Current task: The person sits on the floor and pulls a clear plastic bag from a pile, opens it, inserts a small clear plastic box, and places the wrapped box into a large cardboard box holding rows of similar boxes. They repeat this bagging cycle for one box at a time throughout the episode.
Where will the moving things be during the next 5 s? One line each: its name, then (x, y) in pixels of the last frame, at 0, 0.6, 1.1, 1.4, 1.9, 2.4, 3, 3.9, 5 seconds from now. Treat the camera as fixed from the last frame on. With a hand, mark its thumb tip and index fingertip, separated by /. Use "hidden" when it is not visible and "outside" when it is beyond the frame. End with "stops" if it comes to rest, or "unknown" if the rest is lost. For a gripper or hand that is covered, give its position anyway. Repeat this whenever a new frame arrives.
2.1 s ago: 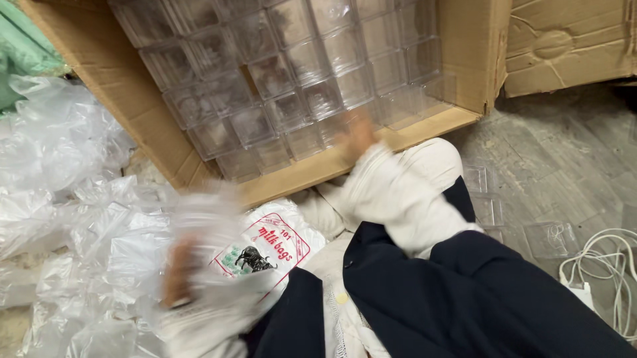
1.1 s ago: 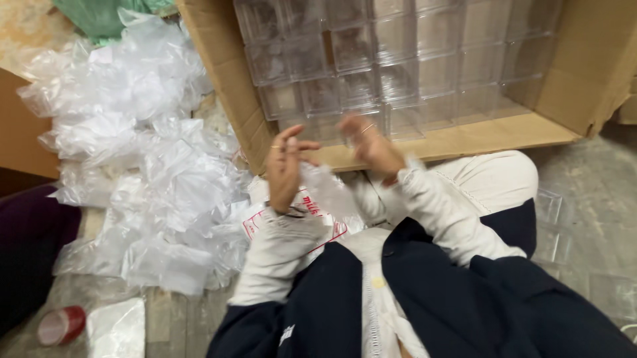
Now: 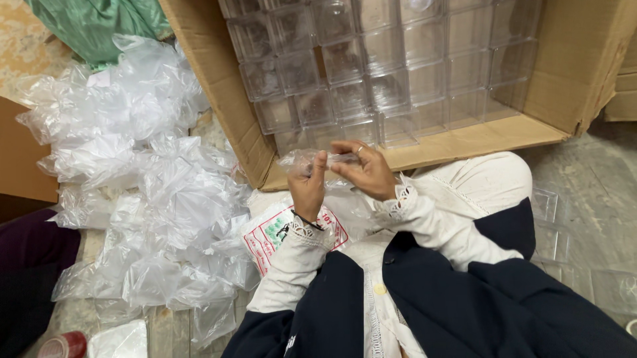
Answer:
clear plastic bag: (320, 167) (336, 176) (363, 210) (356, 149) (356, 161) (305, 186) (166, 223) (177, 220) (177, 220)
small clear plastic box: (359, 132) (359, 132) (359, 132) (359, 132) (348, 154) (300, 182) (162, 223) hidden hidden
left hand: (322, 155)/(327, 168) (331, 161)/(337, 159) (324, 217)/(329, 214) (343, 120)/(342, 119) (323, 139)/(332, 139) (283, 228)/(283, 206) (140, 231)/(127, 241) (319, 240)/(285, 213) (317, 233)/(285, 210)
right hand: (342, 166)/(340, 153) (346, 161)/(345, 165) (383, 189)/(377, 184) (368, 122)/(375, 126) (361, 138)/(360, 145) (343, 153)/(348, 150) (361, 139)/(379, 103) (330, 197)/(331, 194) (326, 200)/(328, 192)

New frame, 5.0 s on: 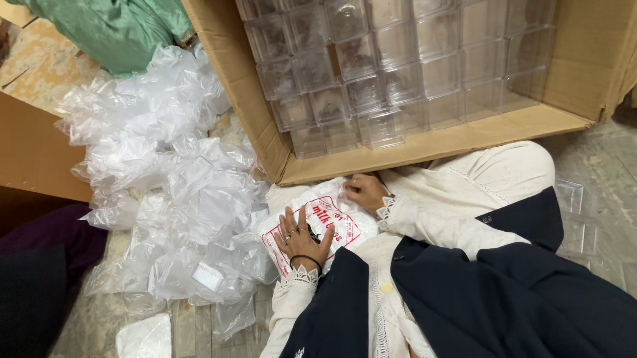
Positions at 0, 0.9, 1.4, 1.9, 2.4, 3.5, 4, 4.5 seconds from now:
printed milk bags packet: (311, 227) (315, 228) (316, 228) (309, 229) (325, 238) stops
bunch of flat white plastic bags: hidden hidden (364, 191) (398, 168) (389, 180) (335, 168) (349, 151) (345, 164)
left hand: (333, 229)/(302, 206) (355, 222)/(308, 189) (368, 221)/(326, 175) (362, 213)/(345, 192) (394, 187)/(389, 166) (307, 168)/(317, 164) (313, 146)/(325, 155) (314, 145)/(333, 139)
right hand: (342, 196)/(344, 188) (365, 191)/(370, 190) (353, 182)/(355, 184) (417, 135)/(422, 135) (374, 159)/(368, 149) (636, 149)/(626, 153) (390, 188)/(387, 163) (367, 180)/(363, 171)

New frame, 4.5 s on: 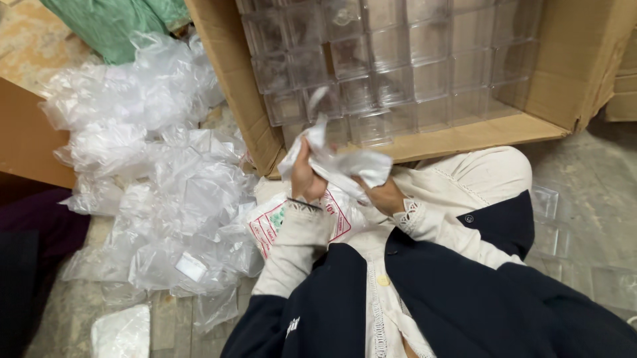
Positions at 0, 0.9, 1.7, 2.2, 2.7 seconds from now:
bunch of flat white plastic bags: (333, 161) (463, 109) (350, 201) (331, 151) (366, 177)
left hand: (304, 141)/(323, 135) (295, 167)/(313, 166) (229, 119)/(239, 126) (327, 143)/(351, 142) (226, 124)/(232, 126)
right hand: (354, 177)/(351, 168) (447, 172)/(453, 174) (409, 230)/(412, 235) (371, 174)/(372, 179) (417, 199)/(420, 194)

